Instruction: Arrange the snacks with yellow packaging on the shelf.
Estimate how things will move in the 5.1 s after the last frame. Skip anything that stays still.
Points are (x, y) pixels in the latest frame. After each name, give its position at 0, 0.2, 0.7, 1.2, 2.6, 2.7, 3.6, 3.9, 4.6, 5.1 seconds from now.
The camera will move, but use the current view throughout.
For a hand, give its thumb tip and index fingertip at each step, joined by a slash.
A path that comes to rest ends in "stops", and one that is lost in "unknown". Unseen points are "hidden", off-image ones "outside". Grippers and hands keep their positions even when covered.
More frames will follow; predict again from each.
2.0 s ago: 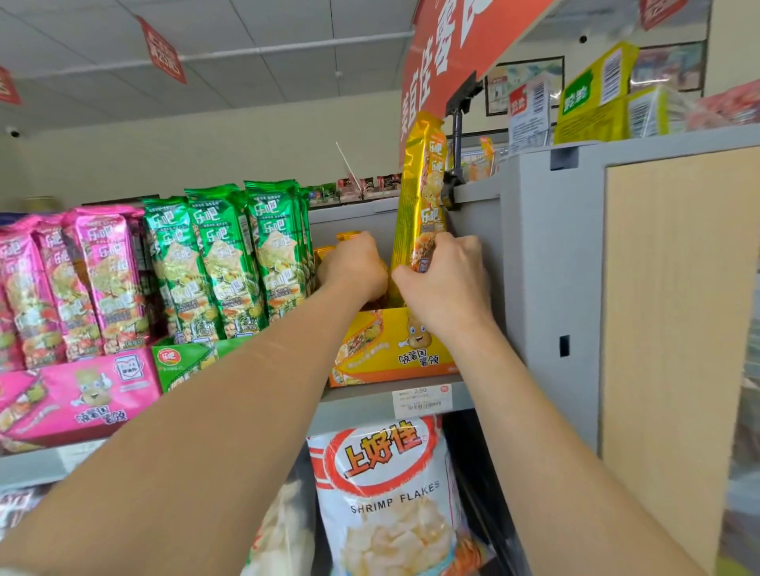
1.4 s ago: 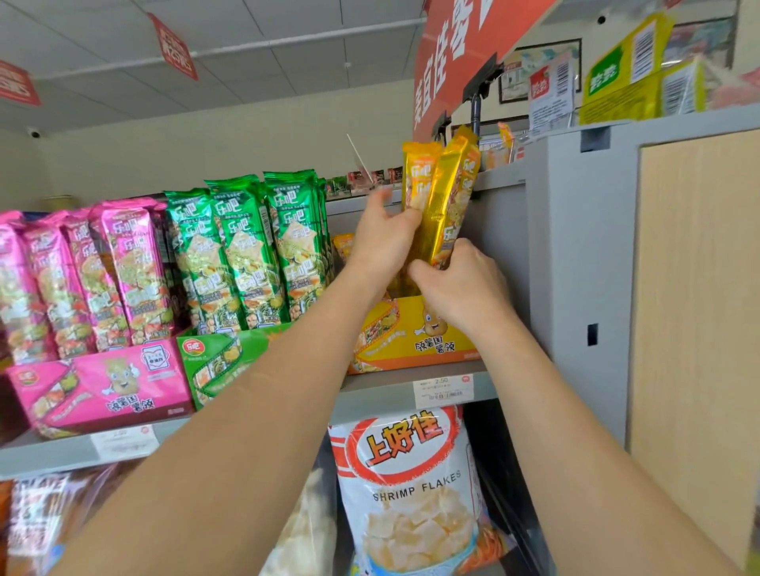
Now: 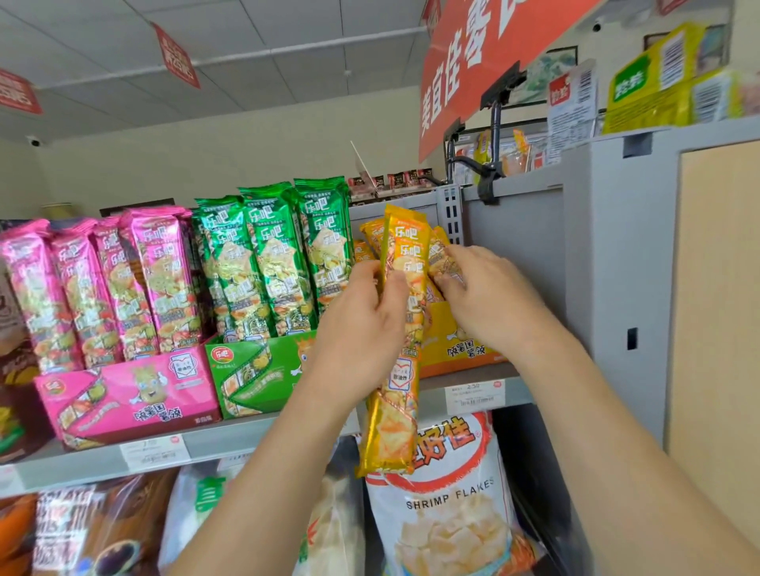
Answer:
long yellow snack packet: (398, 338) (419, 325) (474, 391) (469, 400) (598, 473) (593, 466) (513, 470) (511, 396) (448, 214) (448, 223)
left hand: (403, 264)/(401, 278) (401, 262)/(401, 257) (415, 248)/(423, 240) (381, 243)/(410, 246) outside/(546, 494) outside/(541, 528) outside (541, 568)/(539, 481) (405, 293)/(404, 273) (408, 281)/(398, 302)
right hand: (443, 266)/(441, 257) (481, 299)/(463, 273) unknown

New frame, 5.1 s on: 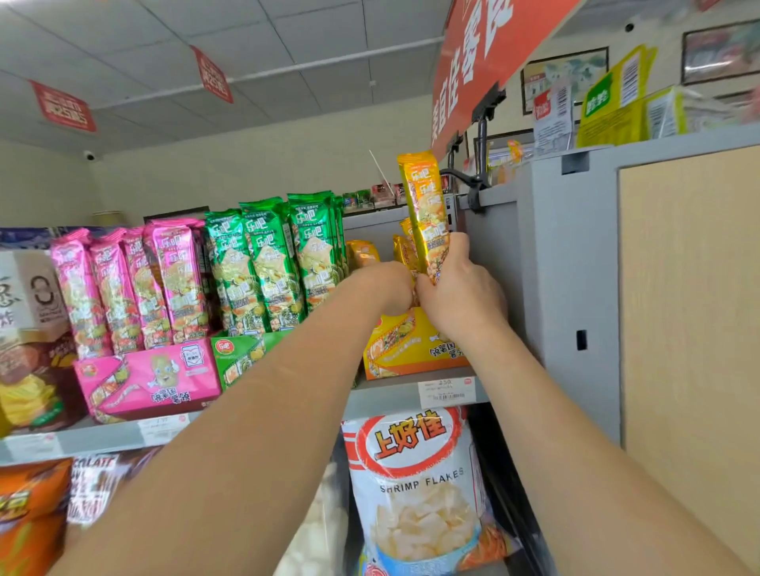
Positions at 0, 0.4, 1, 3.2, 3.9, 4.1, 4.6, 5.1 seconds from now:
long yellow snack packet: (430, 232) (428, 238) (425, 254) (399, 263) stops
long yellow snack packet: hidden hidden (374, 159) (276, 567) (179, 518) (184, 482) (179, 423) (223, 381)
left hand: (397, 285)/(385, 304) (397, 289)/(387, 283) (388, 232)/(389, 168) (206, 402)/(238, 391) (141, 406)/(195, 374) (199, 440)/(221, 419) (210, 447)/(226, 434) (257, 545)/(291, 458)
right hand: (424, 270)/(445, 249) (420, 266)/(446, 254) (422, 267)/(441, 274) outside outside/(219, 550) outside/(219, 530) outside/(240, 526) (262, 541)/(295, 547)

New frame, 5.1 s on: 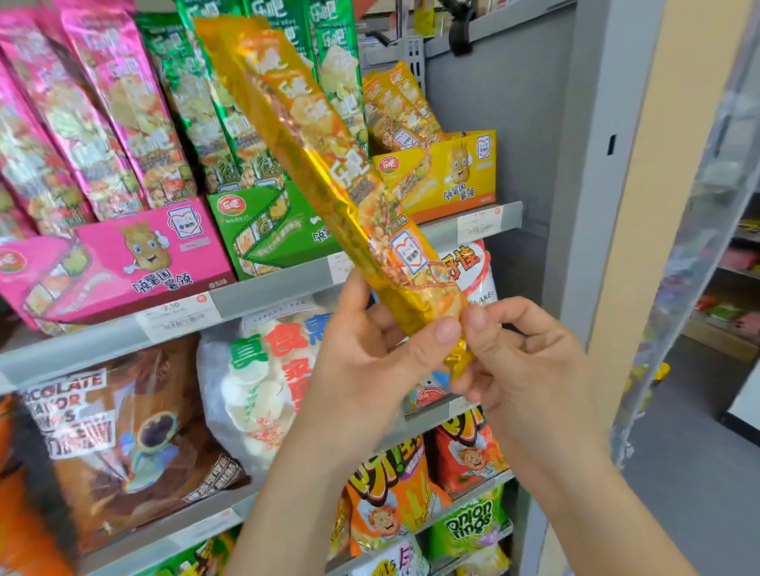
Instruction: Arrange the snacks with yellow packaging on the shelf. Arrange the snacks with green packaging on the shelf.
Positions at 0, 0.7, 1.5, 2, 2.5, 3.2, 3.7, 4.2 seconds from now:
long yellow snack packet: (344, 190) (346, 155) outside (410, 110) (413, 102) (420, 99) (415, 93) (414, 85)
left hand: (466, 322)/(430, 265) (475, 286)/(436, 254) (444, 124)/(448, 67) (419, 123)/(395, 102) (411, 134)/(385, 107) (417, 138)/(406, 114) (436, 123)/(434, 130) outside
right hand: (476, 314)/(470, 330) (450, 310)/(463, 299) (436, 56)/(479, 30) (426, 124)/(458, 116) (425, 122)/(455, 118) (432, 92)/(454, 109) (457, 55)/(461, 32) (322, 68)/(335, 47)

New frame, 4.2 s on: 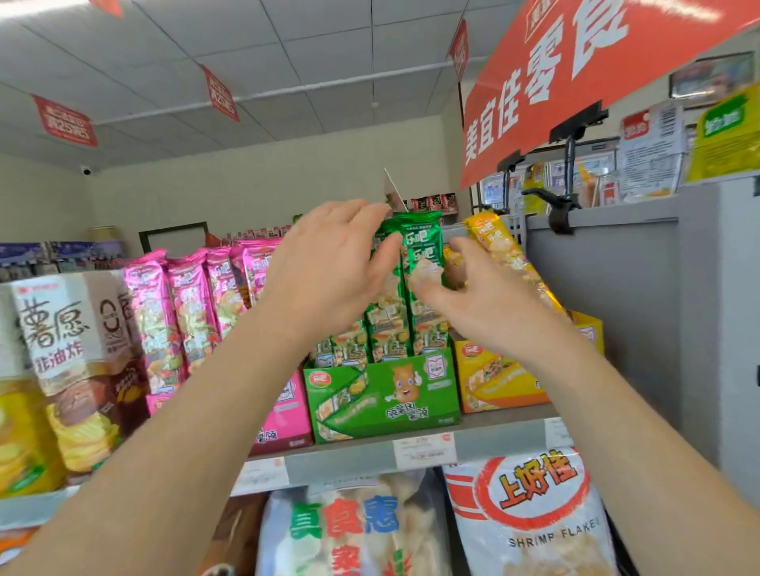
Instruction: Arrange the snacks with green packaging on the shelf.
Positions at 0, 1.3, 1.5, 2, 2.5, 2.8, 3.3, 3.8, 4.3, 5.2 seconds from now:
long green snack packet: (425, 283) (493, 314) (487, 382) (457, 440) (474, 520) (518, 518) outside outside outside (632, 540)
left hand: (395, 234)/(383, 205) (371, 270)/(375, 240) (480, 457)/(477, 429) (435, 554)/(418, 454) outside/(411, 544) outside outside (552, 428)/(602, 476) (617, 448)/(571, 435) (613, 478)/(558, 425)
right hand: (408, 279)/(424, 256) (515, 264)/(462, 271) (524, 318)/(465, 319) (450, 414)/(475, 359) (480, 467)/(504, 402) (542, 442)/(538, 382) (630, 397)/(612, 428) (652, 558)/(611, 428) outside/(596, 510) unknown

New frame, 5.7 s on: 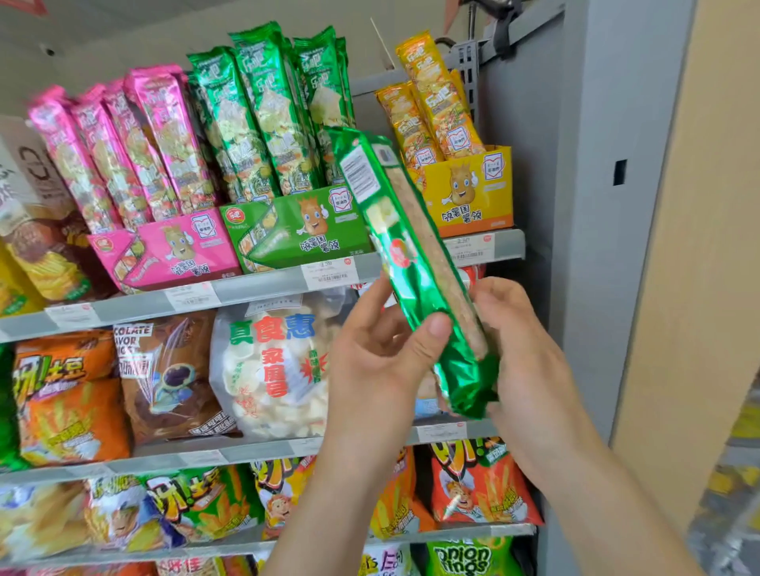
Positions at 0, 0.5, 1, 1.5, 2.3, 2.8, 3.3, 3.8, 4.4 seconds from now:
long green snack packet: (413, 273) (366, 249) (358, 208) outside (287, 129) (262, 124) stops
long green snack packet: hidden hidden hidden hidden hidden hidden (305, 109) outside (389, 201)
left hand: (448, 317)/(429, 274) (392, 251)/(388, 242) (361, 189)/(341, 160) (317, 183)/(310, 175) (278, 211)/(257, 208) (284, 62)/(263, 43) (252, 69)/(244, 53) (238, 77)/(229, 54) (267, 81)/(272, 53)

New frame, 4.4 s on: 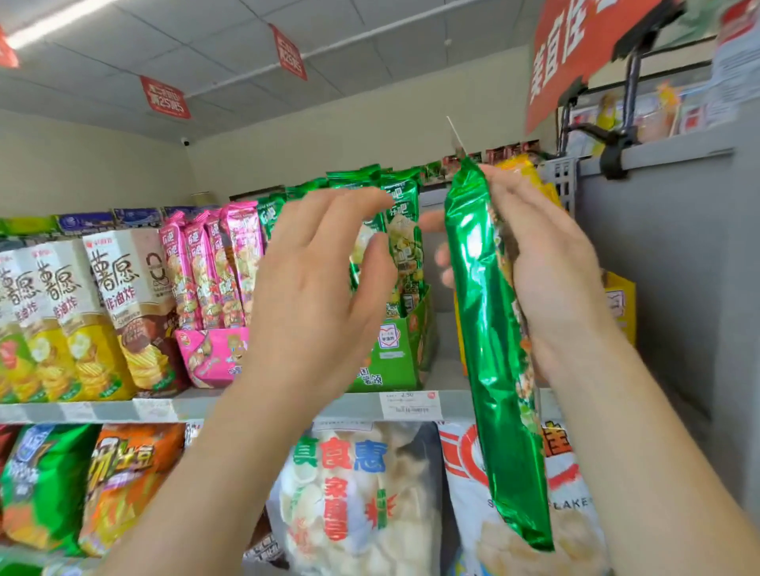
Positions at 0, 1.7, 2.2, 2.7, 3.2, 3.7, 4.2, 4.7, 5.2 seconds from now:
long green snack packet: (496, 356) outside (341, 529) (410, 461) (386, 453) (418, 482) (456, 466) (446, 427) (454, 404)
left hand: (379, 236)/(385, 206) outside/(312, 548) outside (446, 550)/(449, 508) (474, 548)/(469, 497) (455, 520)/(482, 492) (506, 500)/(448, 422) (435, 394)/(440, 383) (441, 331)/(389, 299)
right hand: (485, 185)/(460, 177) outside outside outside outside outside outside/(515, 554) outside/(489, 532) (531, 561)/(472, 479)

